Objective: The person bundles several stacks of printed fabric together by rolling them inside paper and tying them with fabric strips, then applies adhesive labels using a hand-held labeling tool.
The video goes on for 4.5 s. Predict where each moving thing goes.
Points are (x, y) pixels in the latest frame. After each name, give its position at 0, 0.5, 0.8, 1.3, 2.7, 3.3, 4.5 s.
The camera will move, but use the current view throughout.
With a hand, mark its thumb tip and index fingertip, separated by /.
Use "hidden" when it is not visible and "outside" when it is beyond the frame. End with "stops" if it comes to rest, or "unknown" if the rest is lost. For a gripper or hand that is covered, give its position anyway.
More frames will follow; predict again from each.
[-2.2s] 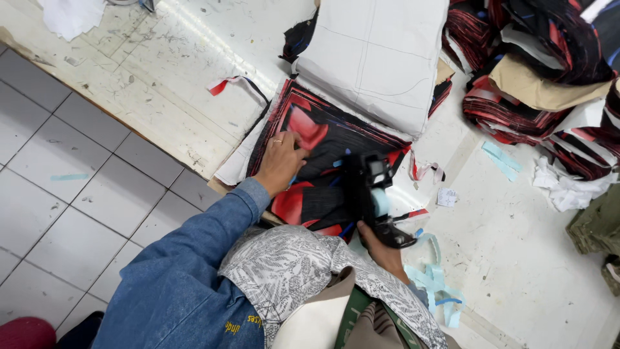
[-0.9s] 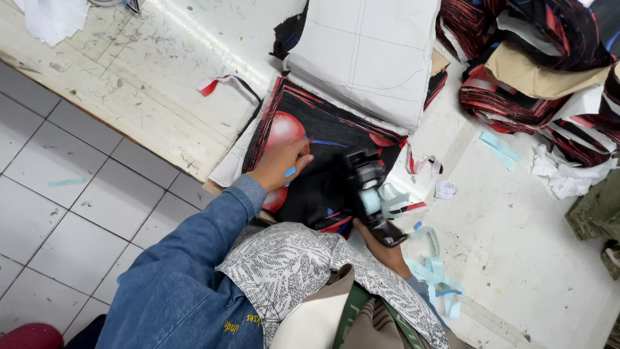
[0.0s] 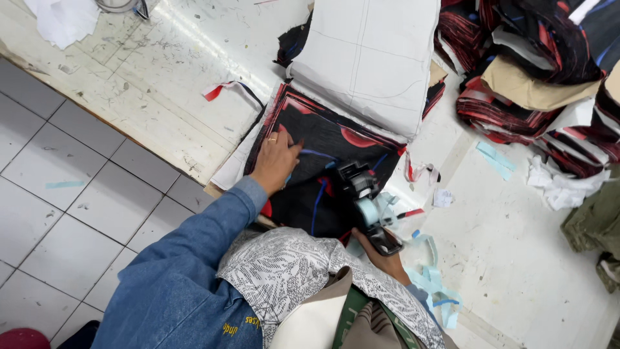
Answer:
black hand-held label gun: (366, 204) (387, 189) (366, 202) (394, 189) (370, 197) (359, 200) (376, 193)
left hand: (298, 167)/(302, 149) (315, 183)/(313, 175) (300, 167)/(304, 154) (320, 188)/(315, 184) (304, 172)/(304, 163) (307, 168)/(307, 149) (303, 171)/(301, 162)
right hand: (351, 236)/(357, 241) (364, 222)/(366, 238) (349, 234)/(360, 244) (373, 220)/(371, 232) (351, 230)/(359, 238) (349, 232)/(355, 239) (357, 231)/(363, 242)

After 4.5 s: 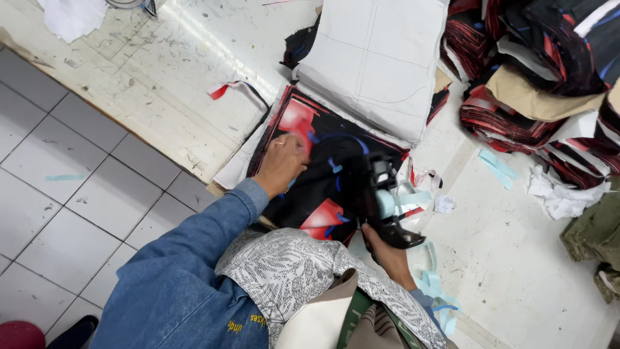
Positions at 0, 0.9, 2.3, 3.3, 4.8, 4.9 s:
black hand-held label gun: (380, 197) (398, 188) (384, 190) (390, 185) (403, 179) (377, 191)
left hand: (307, 173)/(305, 164) (321, 201)/(317, 194) (328, 179)/(326, 172) (322, 193)/(319, 189) (332, 213)/(325, 216) (325, 174)/(326, 165)
right hand: (360, 234)/(366, 245) (375, 220)/(377, 235) (359, 217)/(364, 230) (371, 218)/(372, 232) (379, 213)/(381, 223) (361, 231)/(367, 235)

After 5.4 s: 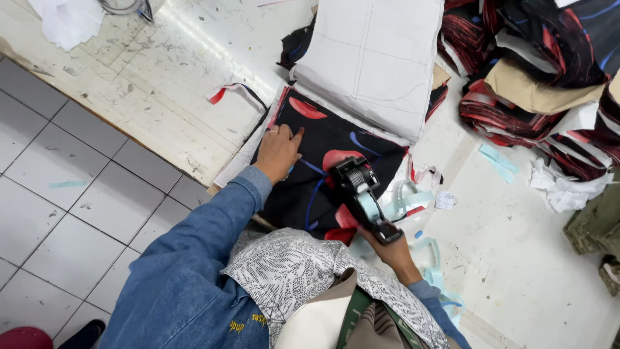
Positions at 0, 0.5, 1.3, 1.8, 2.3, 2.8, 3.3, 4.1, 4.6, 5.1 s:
black hand-held label gun: (363, 197) (384, 185) (395, 180) (382, 183) (370, 194) (391, 192) (390, 188) (385, 182) (386, 181) (393, 181)
left hand: (302, 160)/(303, 135) (308, 179)/(309, 173) (316, 203)/(314, 196) (324, 181)/(325, 172) (302, 164)/(305, 143) (313, 174)/(311, 164) (313, 166)/(308, 158) (336, 165)/(334, 157) (330, 166)/(325, 159) (332, 172)/(328, 161)
right hand: (353, 235)/(368, 238) (370, 219)/(374, 231) (375, 214)/(377, 233) (364, 220)/(369, 233) (364, 233)/(373, 237) (372, 227)/(377, 233) (369, 222)/(374, 229) (355, 210)/(368, 219) (361, 214)/(369, 223) (368, 216)/(375, 225)

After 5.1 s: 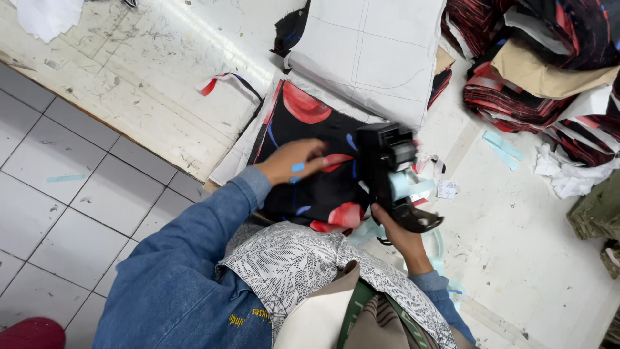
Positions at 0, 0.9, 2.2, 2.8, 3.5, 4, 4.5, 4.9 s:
black hand-held label gun: (393, 174) (373, 188) (392, 179) (413, 213) (387, 212) (421, 194) (390, 205) (377, 186)
left hand: (330, 166)/(326, 155) (323, 155)/(316, 140) (342, 188)/(335, 187) (323, 185)/(318, 176) (312, 135)/(313, 129) (342, 224)/(339, 215) (306, 129)/(305, 128) (324, 149)/(324, 141)
right hand: (368, 210)/(376, 219) (360, 225)/(370, 223) (371, 212)/(379, 224) (390, 240)/(393, 253) (380, 247)/(382, 249) (395, 222)/(396, 225) (380, 236)/(380, 238) (372, 219)/(377, 221)

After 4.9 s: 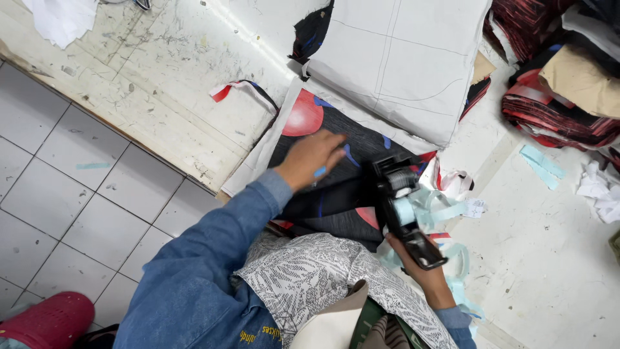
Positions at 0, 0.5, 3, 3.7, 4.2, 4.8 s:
black hand-held label gun: (400, 207) (462, 215) (425, 202) (502, 270) (520, 272) (520, 254)
stack of black cherry-print fabric pieces: (334, 174) (348, 190) (341, 159) (354, 170) (364, 212) (349, 182)
left hand: (345, 163)/(345, 154) (335, 169)/(330, 164) (318, 115)/(310, 88) (321, 117)/(308, 84) (359, 263)/(390, 235) (302, 119)/(316, 83)
right hand: (391, 243)/(397, 243) (431, 238)/(431, 244) (404, 238)/(406, 232) (470, 290)/(468, 293) (503, 293)/(527, 295) (564, 292)/(596, 305)

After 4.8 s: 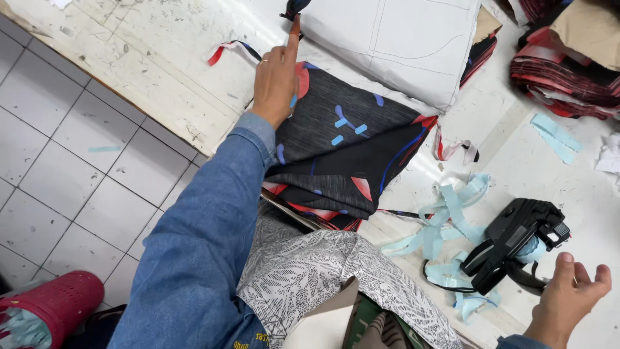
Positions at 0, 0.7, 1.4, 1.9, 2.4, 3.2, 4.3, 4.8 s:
stack of black cherry-print fabric pieces: (337, 147) (329, 132) (327, 136) (333, 131) (334, 138) (332, 135) (329, 135) (328, 137)
small blue sticker label: (360, 129) hidden hidden (404, 135) (342, 116) hidden hidden (366, 75)
small blue sticker label: (337, 140) (337, 140) (377, 148) (408, 154) (354, 133) (357, 174) hidden (373, 96)
left hand: (287, 81)/(298, 39) (324, 129)/(328, 103) (329, 131)/(338, 107) (357, 179)/(354, 130) (285, 84)/(276, 44) (325, 112)/(316, 74) (306, 115)/(312, 80) (331, 139)/(305, 80)
right hand: (569, 260)/(605, 274) (342, 140)/(341, 131) (364, 140)/(364, 131) (413, 143)/(411, 140) (345, 121)/(356, 121) (369, 181)/(365, 172) (358, 153)/(359, 141) (375, 95)/(374, 85)

